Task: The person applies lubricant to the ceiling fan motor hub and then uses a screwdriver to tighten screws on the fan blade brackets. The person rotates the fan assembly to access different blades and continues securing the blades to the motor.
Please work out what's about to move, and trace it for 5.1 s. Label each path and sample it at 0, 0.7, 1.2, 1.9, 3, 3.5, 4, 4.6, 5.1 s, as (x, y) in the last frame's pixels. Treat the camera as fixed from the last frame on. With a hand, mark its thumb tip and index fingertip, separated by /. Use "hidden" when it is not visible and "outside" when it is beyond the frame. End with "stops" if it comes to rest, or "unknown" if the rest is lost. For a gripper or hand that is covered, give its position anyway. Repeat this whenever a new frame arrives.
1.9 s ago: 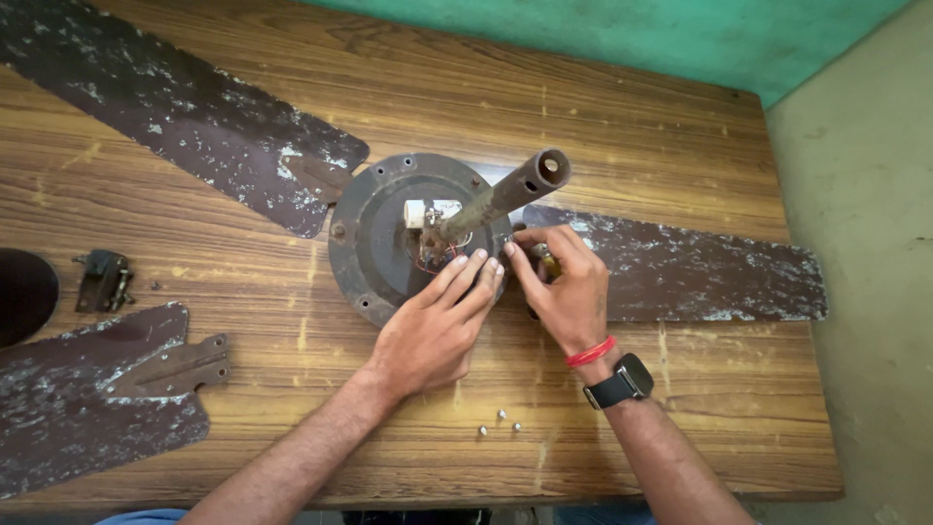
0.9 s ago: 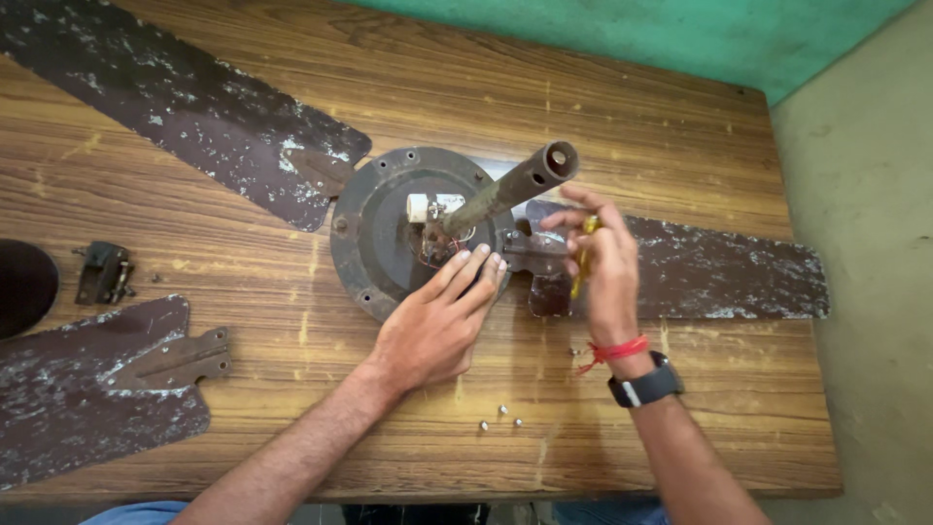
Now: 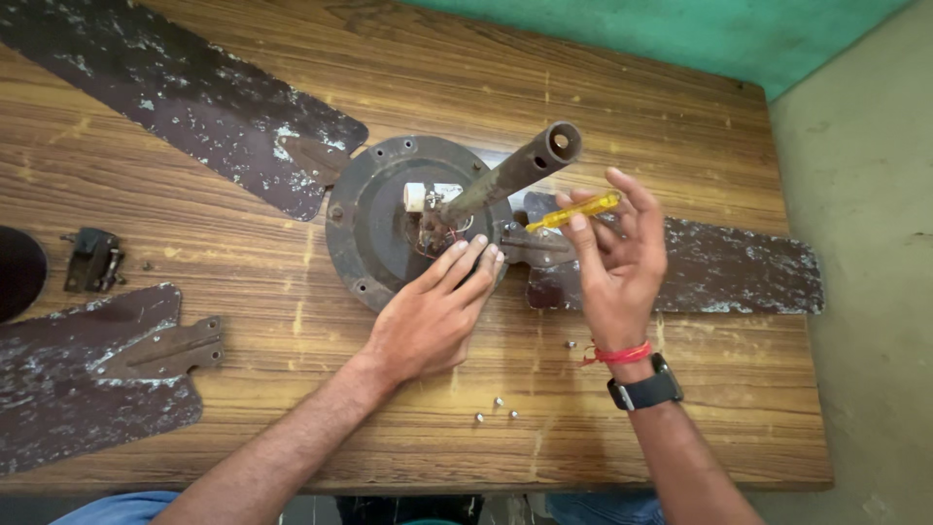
yellow-handled screwdriver: (566, 216) (550, 221) (548, 221) (539, 218) stops
right hand: (576, 219)/(609, 174) (557, 228)/(586, 199) (551, 230)/(577, 199) (557, 229)/(571, 204) (561, 225)/(573, 216) stops

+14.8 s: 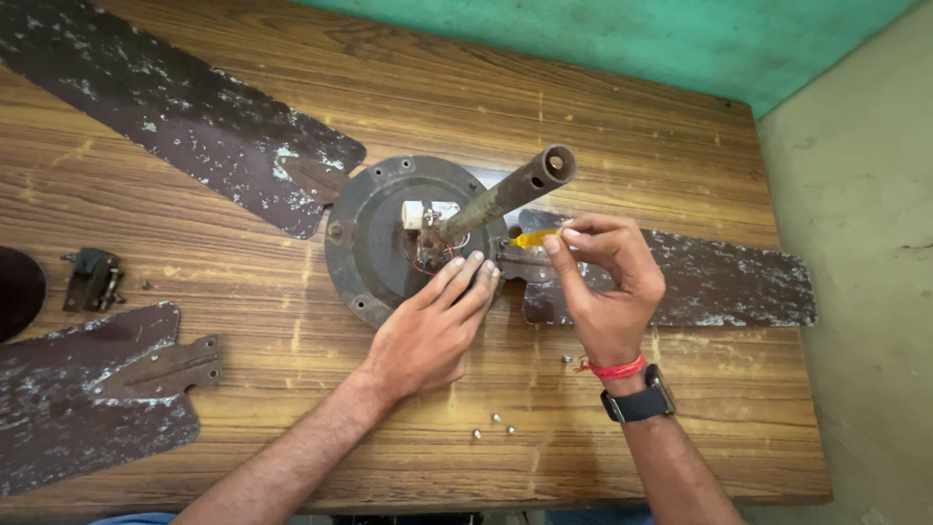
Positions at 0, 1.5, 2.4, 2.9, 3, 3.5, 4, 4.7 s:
yellow-handled screwdriver: (534, 239) (534, 236) (534, 236) (534, 234) (534, 237) (531, 239) (532, 242) (576, 314)
chipped brown fan blade: (671, 277) (671, 277) (671, 277) (671, 277) (671, 277) (671, 277) (671, 277) (692, 302)
left hand: (455, 339)/(490, 268) (455, 340)/(491, 268) (457, 336)/(492, 267) (456, 333)/(490, 266) (457, 333)/(491, 266) (461, 331)/(489, 267) (463, 332)/(489, 267) (471, 327)/(487, 271)
right hand: (553, 239)/(567, 236) (554, 239)/(567, 233) (550, 242)/(568, 228) (546, 238)/(557, 213) (547, 236)/(560, 213) (546, 238)/(559, 224) (544, 242)/(559, 229) (614, 271)/(590, 272)

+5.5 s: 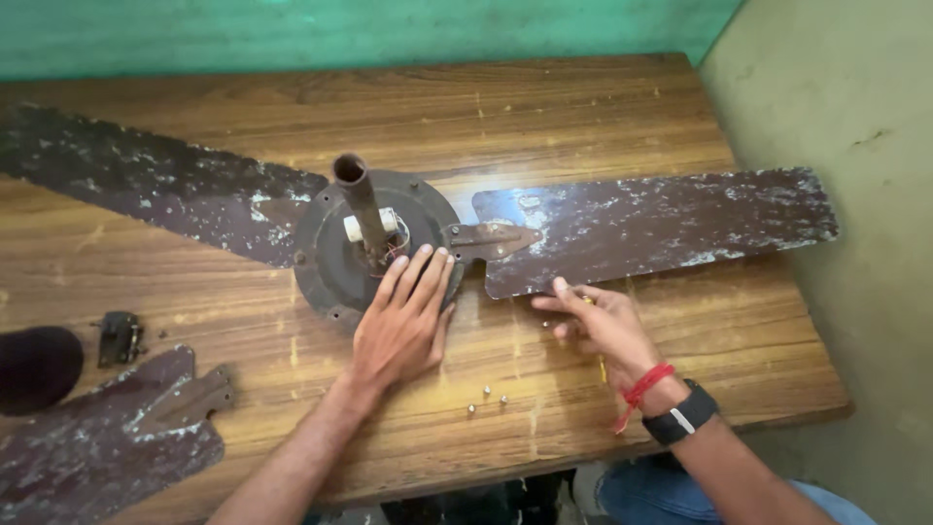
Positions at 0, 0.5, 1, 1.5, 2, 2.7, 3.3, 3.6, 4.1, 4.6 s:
yellow-handled screwdriver: (595, 335) (586, 320) (585, 316) (584, 318) (586, 309) (565, 307) (514, 252) (506, 251) (502, 256) (497, 262)
small silver screw: (545, 324) (545, 324) (545, 324) (545, 324) (545, 324) (528, 316) (471, 247) (466, 246) (462, 251) (456, 250)
left hand: (451, 306)/(446, 255) (453, 303)/(449, 253) (453, 304)/(450, 254) (452, 302)/(450, 254) (453, 303)/(449, 254) (451, 305)/(451, 256) (443, 321)/(447, 257) stops
right hand: (559, 284)/(548, 295) (556, 281)/(555, 294) (559, 276)/(558, 288) (557, 278)/(555, 290) (551, 280)/(550, 291) (522, 324)/(529, 315) (474, 254)/(477, 238) (472, 252)/(467, 234) (470, 255)/(466, 240) (466, 255)/(457, 241)

